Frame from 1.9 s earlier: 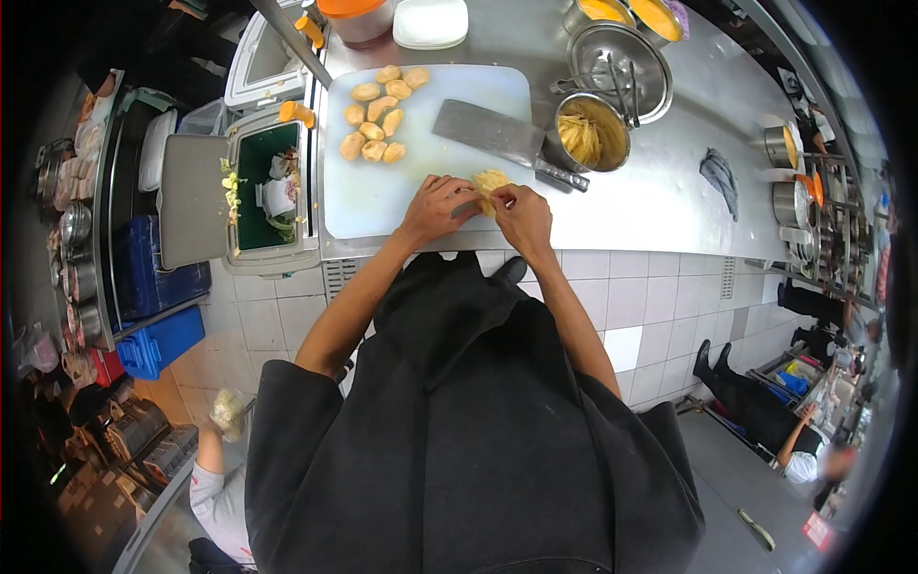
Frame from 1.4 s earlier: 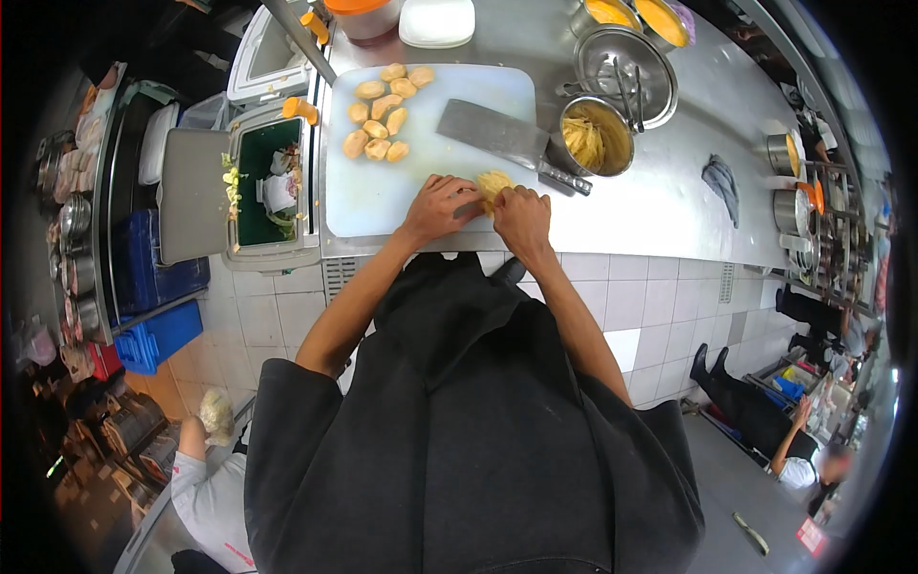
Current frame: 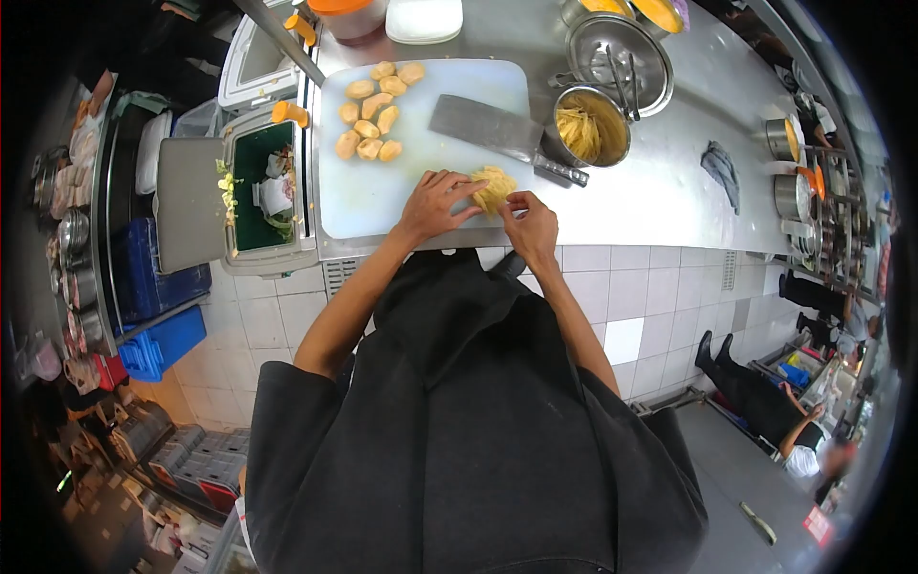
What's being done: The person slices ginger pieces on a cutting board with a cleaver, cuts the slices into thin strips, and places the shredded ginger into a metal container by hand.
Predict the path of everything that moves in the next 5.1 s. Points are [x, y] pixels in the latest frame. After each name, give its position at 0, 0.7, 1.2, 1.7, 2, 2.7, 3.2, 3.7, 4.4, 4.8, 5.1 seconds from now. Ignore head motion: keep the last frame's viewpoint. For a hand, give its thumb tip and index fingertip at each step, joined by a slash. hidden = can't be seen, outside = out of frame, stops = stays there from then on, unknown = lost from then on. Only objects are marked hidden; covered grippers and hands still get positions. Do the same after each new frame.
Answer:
left hand: [477, 205]/[485, 183] [473, 199]/[477, 181] [474, 200]/[477, 183] [467, 201]/[474, 185] [471, 203]/[476, 184] [506, 194]/[506, 165] [503, 199]/[506, 170] [513, 194]/[508, 175] [508, 195]/[502, 167] stops
right hand: [503, 200]/[510, 195] [500, 192]/[505, 191] [492, 211]/[499, 211] [493, 193]/[497, 190] [505, 194]/[509, 185] [516, 179]/[519, 181] [527, 181]/[531, 183] outside/[724, 572] outside/[734, 557] [632, 183]/[611, 188] [513, 174]/[514, 168]

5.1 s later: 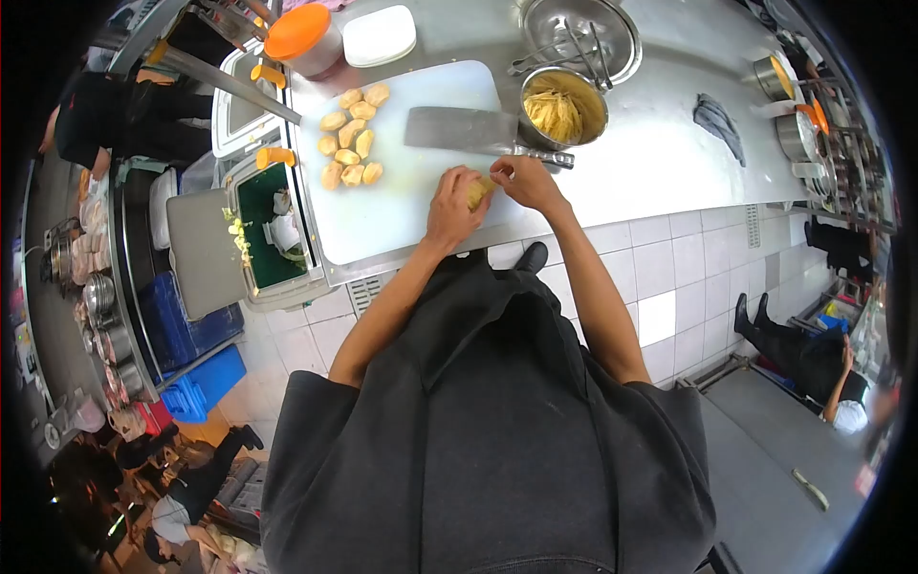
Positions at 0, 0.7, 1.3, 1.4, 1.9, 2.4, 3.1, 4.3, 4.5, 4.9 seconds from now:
steel cleaver: [476, 132] [476, 132] [476, 132] [477, 132] [482, 142] [505, 149] [498, 159] [493, 199] [490, 195] [495, 201]
left hand: [487, 191]/[478, 171] [486, 190]/[479, 165] [482, 197]/[481, 168] [480, 198]/[482, 170] [471, 215]/[480, 180] [443, 202]/[443, 198] [462, 191]/[468, 183] stops
right hand: [494, 170]/[495, 164] [490, 173]/[492, 172] [524, 158]/[523, 139] [527, 160]/[520, 137] [524, 166]/[520, 145] [532, 179]/[537, 179] [525, 200]/[525, 182] [526, 248]/[521, 230] [523, 243]/[518, 223] [526, 254]/[524, 235]

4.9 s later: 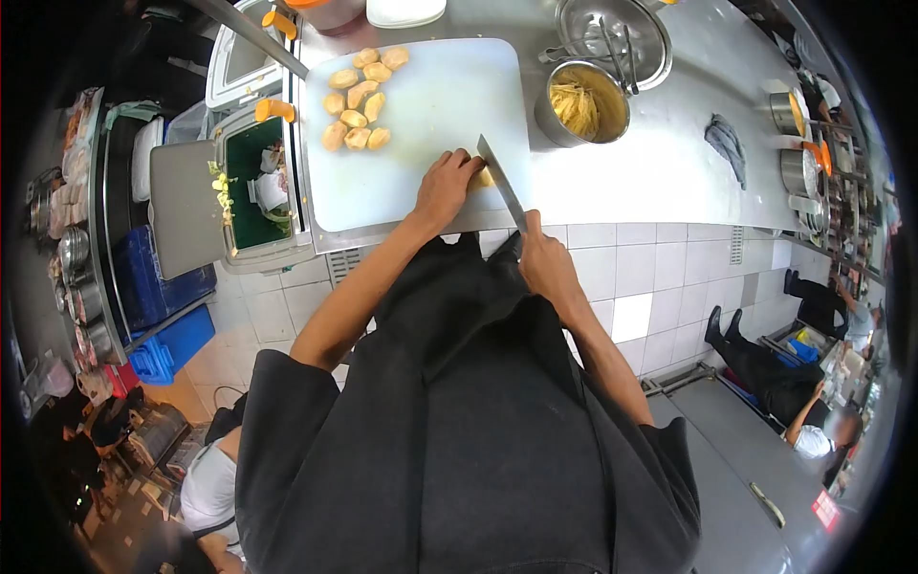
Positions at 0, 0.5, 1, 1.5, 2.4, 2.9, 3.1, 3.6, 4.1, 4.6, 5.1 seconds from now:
right hand: [531, 244]/[532, 224] [519, 222]/[527, 210] [515, 227]/[522, 214] [520, 225]/[527, 212] [523, 226]/[526, 212] [519, 231]/[522, 217] stops

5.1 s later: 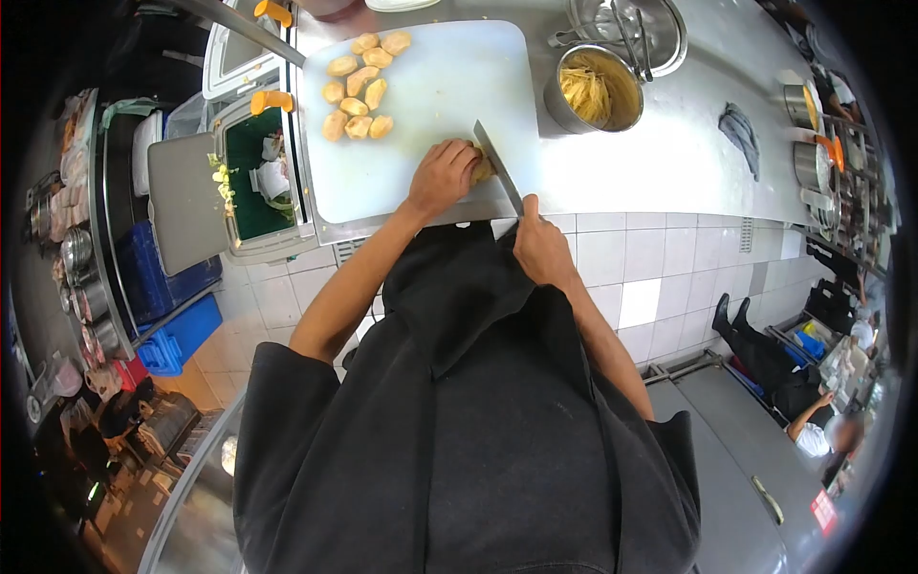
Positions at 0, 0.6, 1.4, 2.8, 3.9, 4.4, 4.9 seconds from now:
steel cleaver: [502, 171] [497, 168] [496, 166] [491, 166] [492, 168] [486, 166] [483, 158]
right hand: [526, 224]/[529, 210] [525, 223]/[524, 204] [527, 224]/[526, 204] [519, 228]/[522, 202] [524, 231]/[524, 209] [516, 224]/[516, 203] [515, 213]/[515, 191]

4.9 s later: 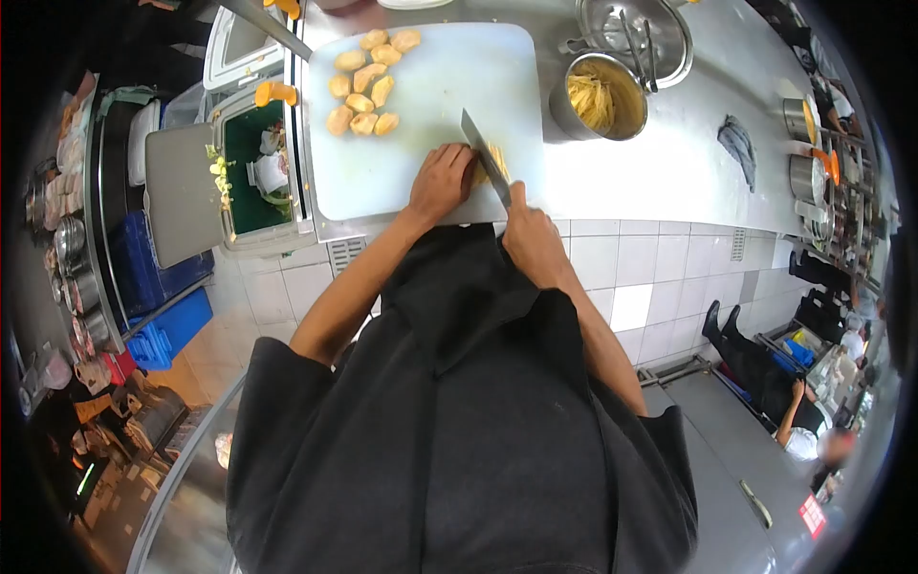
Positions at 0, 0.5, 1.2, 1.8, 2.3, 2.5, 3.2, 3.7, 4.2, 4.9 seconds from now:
left hand: [470, 166]/[472, 155] [470, 163]/[471, 153] [463, 164]/[467, 157] [459, 167]/[469, 150] [460, 169]/[467, 155] [461, 166]/[467, 154] [462, 168]/[467, 154] [455, 160]/[458, 153] [456, 169]/[462, 153] [453, 174]/[461, 157]
right hand: [518, 217]/[519, 195] [513, 222]/[516, 204] [515, 222]/[519, 205] [512, 227]/[512, 205] [518, 224]/[518, 203] [510, 225]/[511, 203] [510, 224]/[510, 202] [511, 227]/[514, 209] [517, 240]/[517, 216] [512, 224]/[512, 201]

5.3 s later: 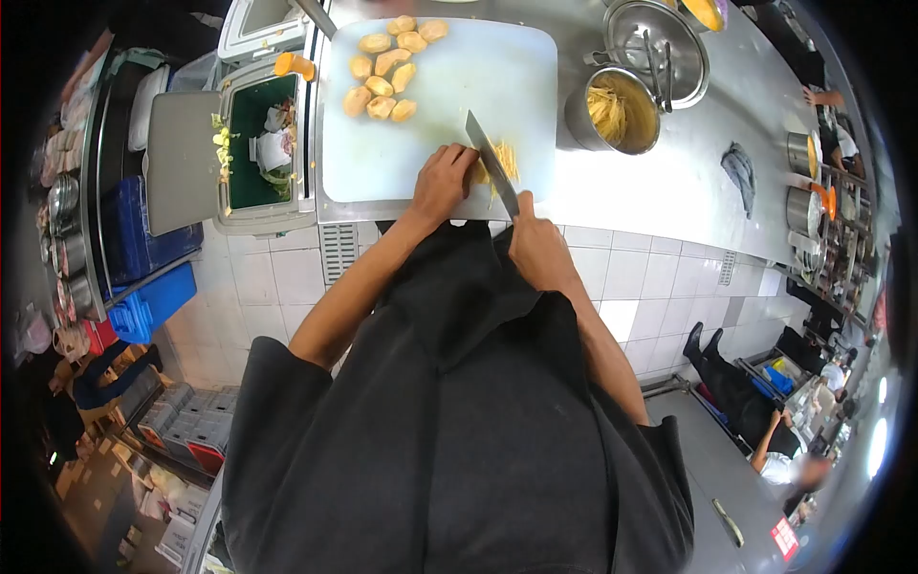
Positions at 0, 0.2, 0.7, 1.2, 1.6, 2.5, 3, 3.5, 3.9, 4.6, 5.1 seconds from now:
right hand: [521, 230]/[524, 206] [514, 220]/[519, 199] [519, 236]/[523, 209] [514, 225]/[517, 204] [508, 226]/[512, 212] [507, 219]/[515, 210] [508, 231]/[513, 213] [502, 234]/[506, 217] [502, 231]/[508, 214] [496, 232]/[501, 216] [498, 237]/[504, 221]

